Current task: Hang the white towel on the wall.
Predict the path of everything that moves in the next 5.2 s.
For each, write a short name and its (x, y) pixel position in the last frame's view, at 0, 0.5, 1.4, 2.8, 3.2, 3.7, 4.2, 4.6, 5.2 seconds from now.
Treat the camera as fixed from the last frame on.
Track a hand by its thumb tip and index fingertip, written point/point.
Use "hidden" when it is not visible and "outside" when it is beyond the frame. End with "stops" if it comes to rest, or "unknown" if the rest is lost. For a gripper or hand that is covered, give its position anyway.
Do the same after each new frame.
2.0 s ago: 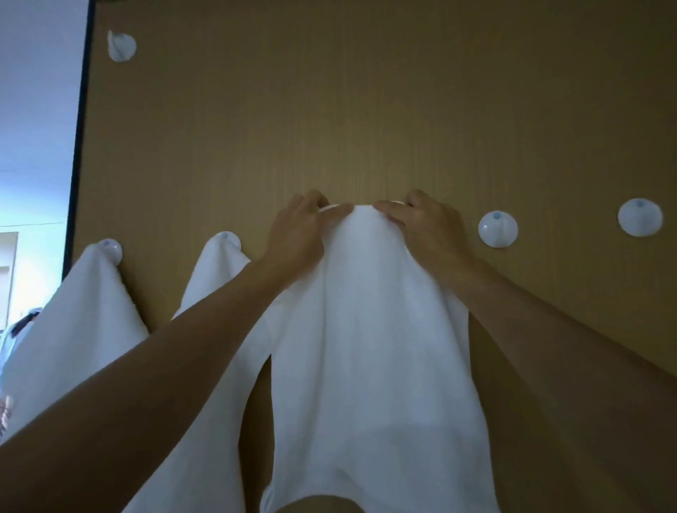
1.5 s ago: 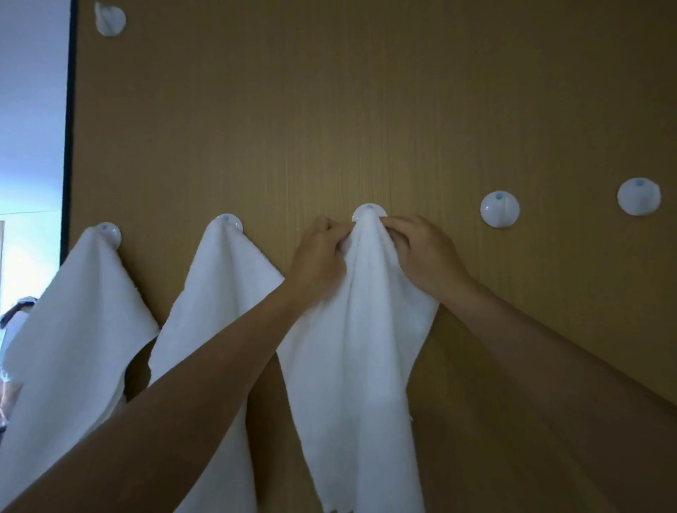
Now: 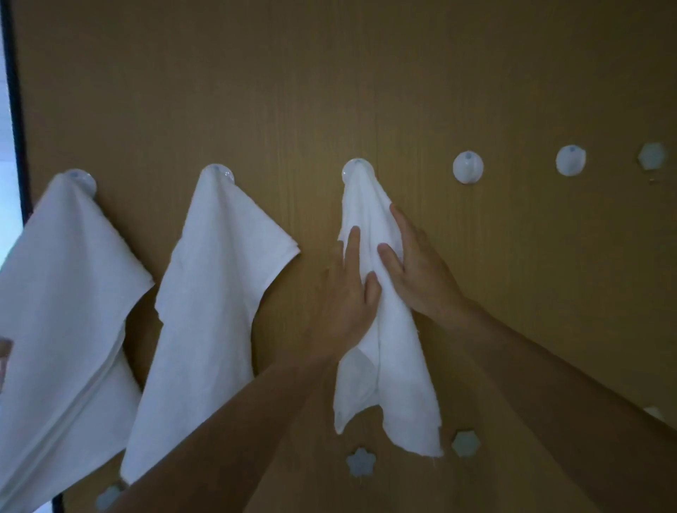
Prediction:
left hand: (380, 269)/(358, 227) (391, 281)/(365, 242) unknown
right hand: (381, 244)/(394, 205) (390, 258)/(407, 214) outside/(144, 440) unknown

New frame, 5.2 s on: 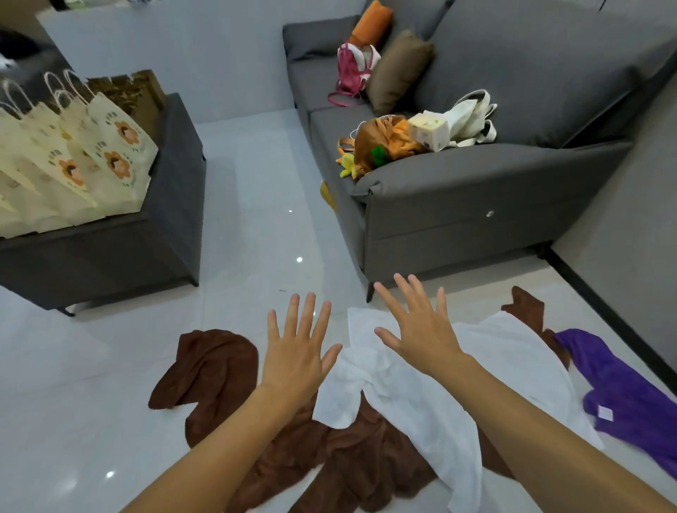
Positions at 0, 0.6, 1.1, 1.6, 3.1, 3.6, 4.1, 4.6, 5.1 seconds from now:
white square towel: (349, 383) (349, 383) (349, 383) (349, 383) (392, 397) (375, 384) (388, 387) (390, 393) (375, 382)
left hand: (339, 342)/(323, 311) (362, 369)/(349, 352) (364, 378)/(356, 356) (372, 389)/(367, 366) (396, 376)/(400, 364) (376, 338)/(376, 330) (382, 347)/(384, 341) (391, 354)/(388, 353) (362, 339)/(359, 343)
right hand: (374, 327)/(379, 284) (376, 365)/(376, 336) (383, 387)/(385, 361) (385, 394)/(385, 368) (410, 357)/(407, 357) (388, 369)/(393, 349) (404, 351)/(400, 351) (401, 351)/(407, 345) (391, 369)/(398, 350)

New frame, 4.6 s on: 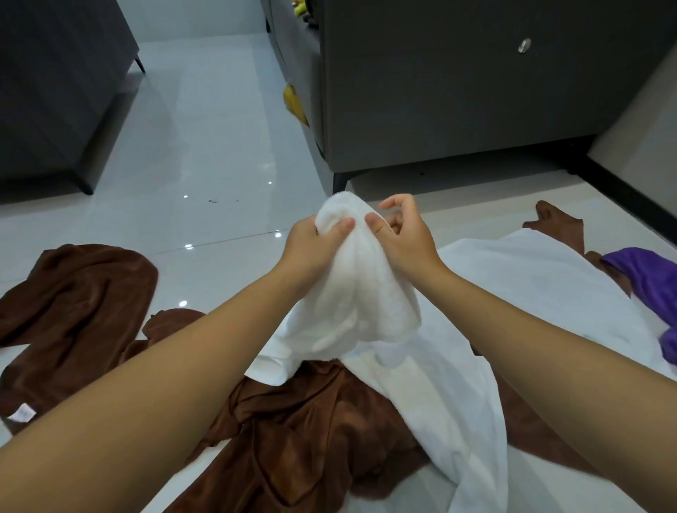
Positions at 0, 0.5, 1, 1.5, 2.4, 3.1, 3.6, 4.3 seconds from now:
white square towel: (344, 291) (316, 275) (325, 277) (320, 274) (326, 271) (339, 231) (363, 238) (394, 201)
left hand: (349, 214)/(346, 222) (293, 184)/(291, 203) (311, 200)/(304, 210) (303, 172)/(293, 152) (278, 207)/(298, 200) (250, 110)/(264, 106) (265, 164)/(281, 144) (262, 152)/(278, 137)
right hand: (370, 210)/(382, 205) (349, 248)/(366, 223) (379, 222)/(384, 202) (375, 233)/(365, 220) (393, 209)/(392, 198) (419, 143)/(419, 120) (458, 134)/(441, 132) (495, 119)/(490, 102)

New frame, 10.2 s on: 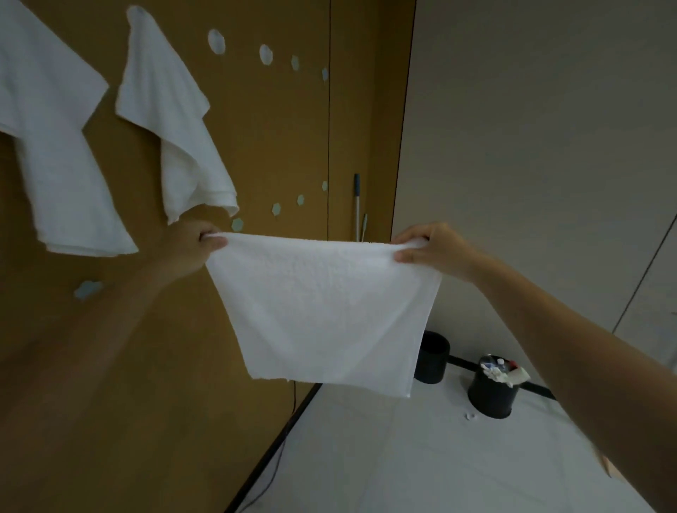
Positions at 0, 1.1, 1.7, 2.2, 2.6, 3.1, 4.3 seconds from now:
white square towel: (326, 312) (347, 248) (308, 226) (291, 203) (279, 187) (264, 153) (239, 127)
left hand: (222, 239)/(217, 246) (283, 200)/(312, 205) (273, 176)/(275, 160) (265, 162)/(268, 160) (248, 147)/(260, 151) (237, 96)/(240, 94) (198, 45)/(203, 32)
right hand: (393, 255)/(391, 245) (378, 183)/(373, 179) (319, 166)/(317, 164) (296, 152)/(291, 153) (276, 135)/(274, 134) (262, 90)/(256, 86) (229, 46)/(223, 46)

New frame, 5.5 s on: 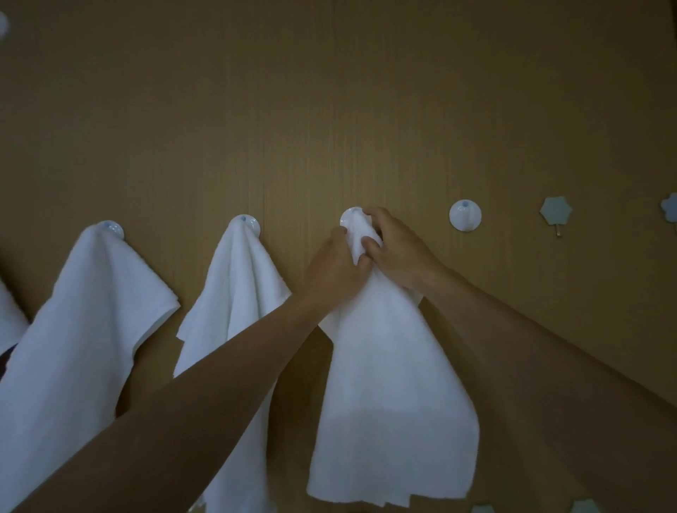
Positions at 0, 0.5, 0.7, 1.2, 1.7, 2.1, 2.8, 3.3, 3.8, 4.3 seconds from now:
white square towel: (389, 370) (371, 366) (374, 366) (373, 367) (374, 366) (371, 363) (371, 363) (371, 363) hidden hidden
left hand: (368, 248)/(348, 228) (369, 241)/(362, 192) (364, 236)/(357, 189) (364, 238)/(347, 218) (362, 267)/(341, 228) (361, 277)/(340, 245) (355, 384)/(322, 316) outside unknown
right hand: (364, 236)/(364, 208) (358, 241)/(364, 193) (357, 239)/(362, 205) (359, 241)/(358, 233) (364, 269)/(378, 226) (367, 285)/(384, 236) (374, 387)/(393, 317) outside unknown

